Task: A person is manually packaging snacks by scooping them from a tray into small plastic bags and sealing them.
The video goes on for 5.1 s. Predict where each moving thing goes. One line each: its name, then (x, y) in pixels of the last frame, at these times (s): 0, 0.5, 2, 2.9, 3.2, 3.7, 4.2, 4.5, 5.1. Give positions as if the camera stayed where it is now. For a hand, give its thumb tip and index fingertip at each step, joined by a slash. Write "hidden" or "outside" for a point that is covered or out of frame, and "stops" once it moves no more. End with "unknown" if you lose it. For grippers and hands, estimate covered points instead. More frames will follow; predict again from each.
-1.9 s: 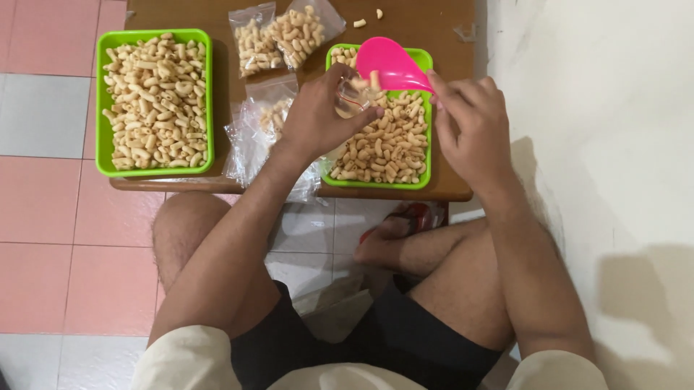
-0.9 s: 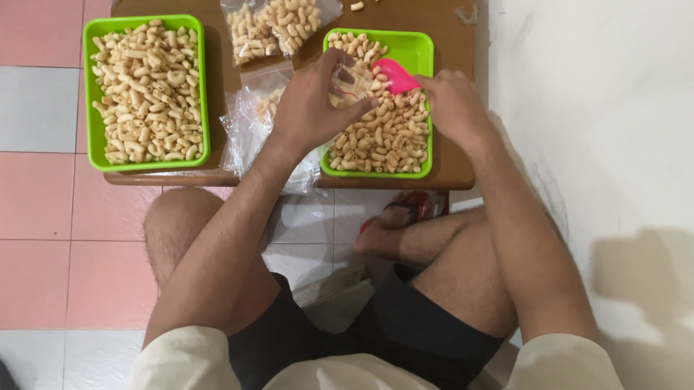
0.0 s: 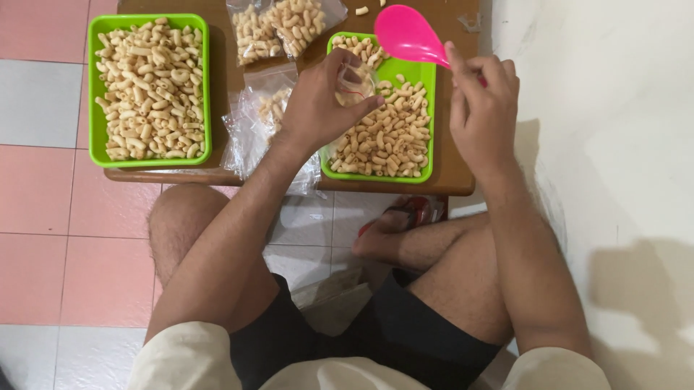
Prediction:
pink plastic spoon: (416, 39) (405, 83) (401, 53) (419, 78) (412, 86) (422, 68) (395, 60) (416, 47) (381, 85)
small clear plastic bag: (352, 92) (348, 90) (355, 94) (350, 93) (351, 95) (354, 95) (355, 92) (350, 88) (305, 65)
left hand: (384, 102)/(355, 70) (382, 99)/(352, 69) (386, 106)/(359, 73) (382, 104)/(355, 72) (378, 112)/(357, 73) (382, 105)/(358, 74) (382, 101)/(356, 69) (375, 98)/(354, 66) (343, 69)/(314, 39)
right hand: (464, 80)/(451, 43) (438, 95)/(420, 80) (449, 83)/(439, 53) (455, 90)/(434, 73) (456, 98)/(435, 87) (473, 89)/(443, 72) (452, 93)/(429, 57) (464, 84)/(444, 50) (407, 102)/(395, 82)

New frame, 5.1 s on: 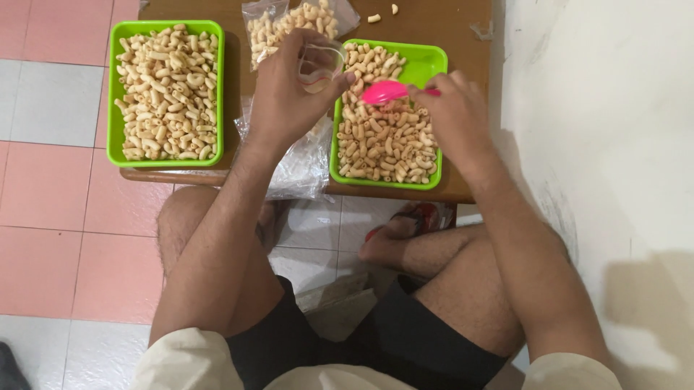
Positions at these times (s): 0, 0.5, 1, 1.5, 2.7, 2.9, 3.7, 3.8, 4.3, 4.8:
pink plastic spoon: (391, 92) (429, 75) (434, 80) (424, 57) (436, 67) (415, 90) (440, 63) (443, 60) (437, 73) (425, 92)
small clear plastic bag: (318, 71) (342, 86) (357, 98) (368, 102) stops
left hand: (355, 76)/(327, 47) (373, 94)/(346, 64) (384, 107)/(361, 77) (393, 115)/(371, 82) stops
right hand: (417, 109)/(405, 89) (460, 97)/(449, 74) (473, 99)/(452, 82) (471, 91)/(456, 61) (465, 91)/(456, 67) (451, 102)/(436, 86) (472, 87)/(462, 64) (473, 85)/(464, 59) (469, 91)/(458, 68) (460, 101)/(444, 89)

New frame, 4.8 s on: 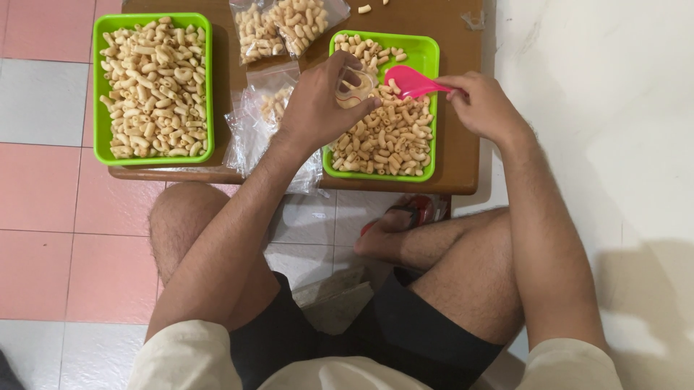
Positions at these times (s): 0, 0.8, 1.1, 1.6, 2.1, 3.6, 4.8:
pink plastic spoon: (416, 83) (417, 59) (406, 44) (434, 55) (404, 81) (408, 81) (359, 71)
small clear plastic bag: (354, 92) (356, 93) (358, 93) (356, 92) (354, 91) (353, 90) (302, 46)
left hand: (379, 103)/(357, 73) (381, 105)/(358, 74) (385, 106)/(361, 69) (382, 103)/(359, 71) (377, 103)/(356, 69) (381, 104)/(356, 70) (332, 33)/(305, 7)
right hand: (452, 92)/(435, 80) (461, 82)/(440, 61) (459, 77)/(444, 49) (467, 78)/(456, 52) (436, 95)/(420, 81) (457, 91)/(433, 81) (394, 100)/(380, 71)

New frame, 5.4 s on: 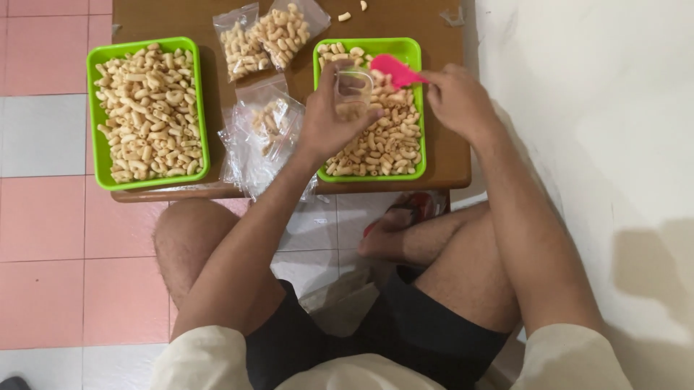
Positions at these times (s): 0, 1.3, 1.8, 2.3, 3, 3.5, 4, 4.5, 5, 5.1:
pink plastic spoon: (399, 73) (409, 36) (415, 51) (390, 81) (402, 32) (397, 86) (406, 36) (404, 32) (412, 119) (415, 134)
small clear plastic bag: (352, 97) (353, 89) (354, 89) (351, 91) (352, 89) (351, 89) (354, 89) (354, 90) (351, 70) (351, 69)
left hand: (385, 110)/(353, 65) (364, 104)/(346, 74) (356, 96)/(339, 69) (359, 100)/(333, 57) (366, 98)/(333, 58) (363, 99)/(333, 55) (368, 100)/(336, 57) (367, 100)/(336, 58) (349, 75)/(337, 63) (348, 77)/(335, 62)
right hand: (430, 89)/(416, 74) (462, 63)/(443, 37) (452, 77)/(440, 51) (425, 84)/(409, 77) (455, 64)/(441, 32) (430, 89)/(414, 82) (454, 58)/(439, 33) (453, 59)/(438, 31) (449, 131)/(430, 111) (445, 144)/(431, 126)

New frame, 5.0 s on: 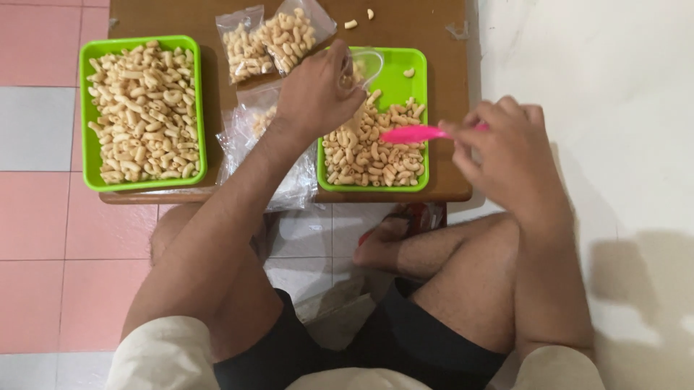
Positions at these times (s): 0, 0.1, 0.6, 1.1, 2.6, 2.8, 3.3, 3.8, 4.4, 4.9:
pink plastic spoon: (420, 133) (422, 148) (399, 103) (405, 99) (423, 40) (423, 38) (424, 37) (424, 62) stops
small clear plastic bag: (359, 80) (360, 79) (366, 94) (367, 102) (367, 94) stops
left hand: (357, 85)/(345, 72) (356, 87)/(344, 72) (381, 108)/(351, 87) (382, 114)/(354, 85) (383, 109)/(348, 60) (389, 108)/(348, 64) (386, 108)/(349, 62) (380, 108)/(347, 64) stops
right hand: (457, 147)/(438, 126) (452, 160)/(439, 141) (426, 115)/(416, 99) (434, 101)/(422, 97) (473, 74)/(465, 48) (474, 74)/(467, 47) (473, 73)/(468, 47) (450, 87)/(442, 61) stops

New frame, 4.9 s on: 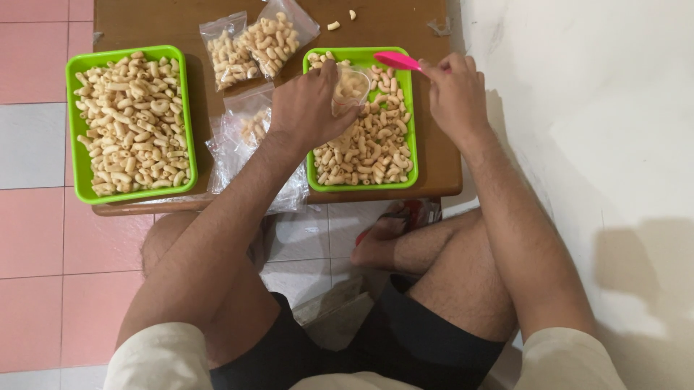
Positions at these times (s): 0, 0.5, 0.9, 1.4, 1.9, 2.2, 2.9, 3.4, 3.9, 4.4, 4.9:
pink plastic spoon: (402, 61) (395, 73) (396, 84) (402, 39) (406, 46) (386, 92) (396, 39) (399, 68) (392, 85) (395, 40) (396, 67)
right hand: (430, 84)/(420, 59) (429, 86)/(416, 69) (434, 88)/(413, 83) (448, 67)/(436, 44) (447, 74)/(436, 45) (417, 93)/(403, 86) (448, 71)/(436, 43) (432, 90)/(417, 67) (441, 89)/(416, 82) (460, 73)/(435, 47) (431, 94)/(414, 67)

